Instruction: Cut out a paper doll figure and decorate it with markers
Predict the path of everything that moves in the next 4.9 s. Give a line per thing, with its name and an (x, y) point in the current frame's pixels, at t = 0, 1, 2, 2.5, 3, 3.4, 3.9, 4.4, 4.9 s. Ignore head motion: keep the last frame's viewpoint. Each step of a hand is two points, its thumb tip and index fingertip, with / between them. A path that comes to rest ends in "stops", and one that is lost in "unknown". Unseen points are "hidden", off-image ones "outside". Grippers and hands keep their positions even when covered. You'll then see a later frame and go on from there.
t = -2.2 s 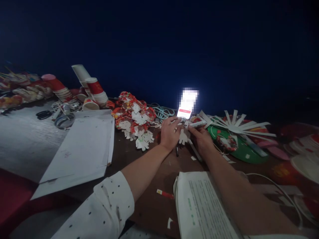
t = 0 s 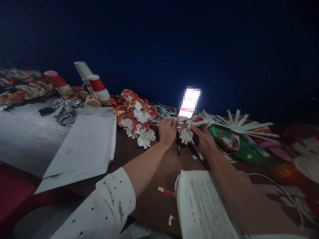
white pen-shaped tube: (200, 123) hidden (205, 123) (204, 123) (203, 124) (203, 124) (202, 124) (194, 127) (192, 127)
small white and red fringed paper cutout: (186, 135) (189, 135) (186, 128) (185, 127) (175, 126) (163, 120) (175, 124) (181, 126) (181, 126)
left hand: (178, 120)/(178, 124) (187, 125)/(185, 119) (185, 122)/(183, 124) (179, 126)/(178, 125) (174, 132)/(173, 128) (160, 114)/(160, 115) (176, 117)/(174, 120) (182, 126)/(179, 126) (182, 126)/(180, 126)

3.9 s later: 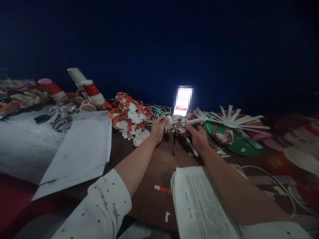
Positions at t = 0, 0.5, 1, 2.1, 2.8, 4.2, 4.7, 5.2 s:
white pen-shaped tube: (194, 121) (187, 124) (185, 125) (194, 122) hidden (199, 119) stops
small white and red fringed paper cutout: (168, 123) (174, 124) (173, 124) (178, 125) (197, 125) (183, 124) stops
left hand: (169, 116)/(168, 119) (175, 125)/(173, 125) (176, 124)/(174, 125) (160, 134)/(168, 133) (158, 174)/(166, 162) (184, 122)/(184, 121) (185, 123)/(185, 124) (184, 124)/(184, 124)
right hand: (185, 123)/(185, 126) (178, 128)/(178, 127) (176, 129)/(176, 129) (184, 123)/(184, 127) (201, 123)/(194, 124) (190, 119)/(191, 117) stops

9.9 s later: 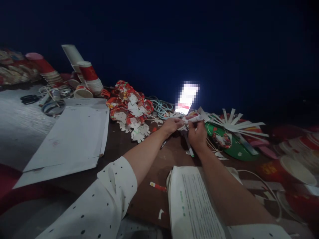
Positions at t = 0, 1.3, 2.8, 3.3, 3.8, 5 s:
right hand: (189, 122)/(189, 117) (195, 119)/(194, 115) (188, 121)/(188, 117) (189, 120)/(189, 117) (192, 120)/(191, 116) (197, 117)/(197, 116)

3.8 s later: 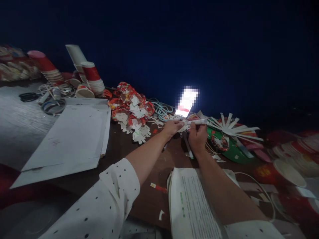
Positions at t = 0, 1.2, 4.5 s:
white pen-shaped tube: (198, 122) (201, 121) (186, 132)
small white and red fringed paper cutout: (184, 126) hidden (170, 117)
round red and white paper doll figure: (218, 141) (218, 141) (197, 105)
right hand: (192, 123)/(191, 119) (198, 121)/(197, 119) (195, 112)/(200, 110)

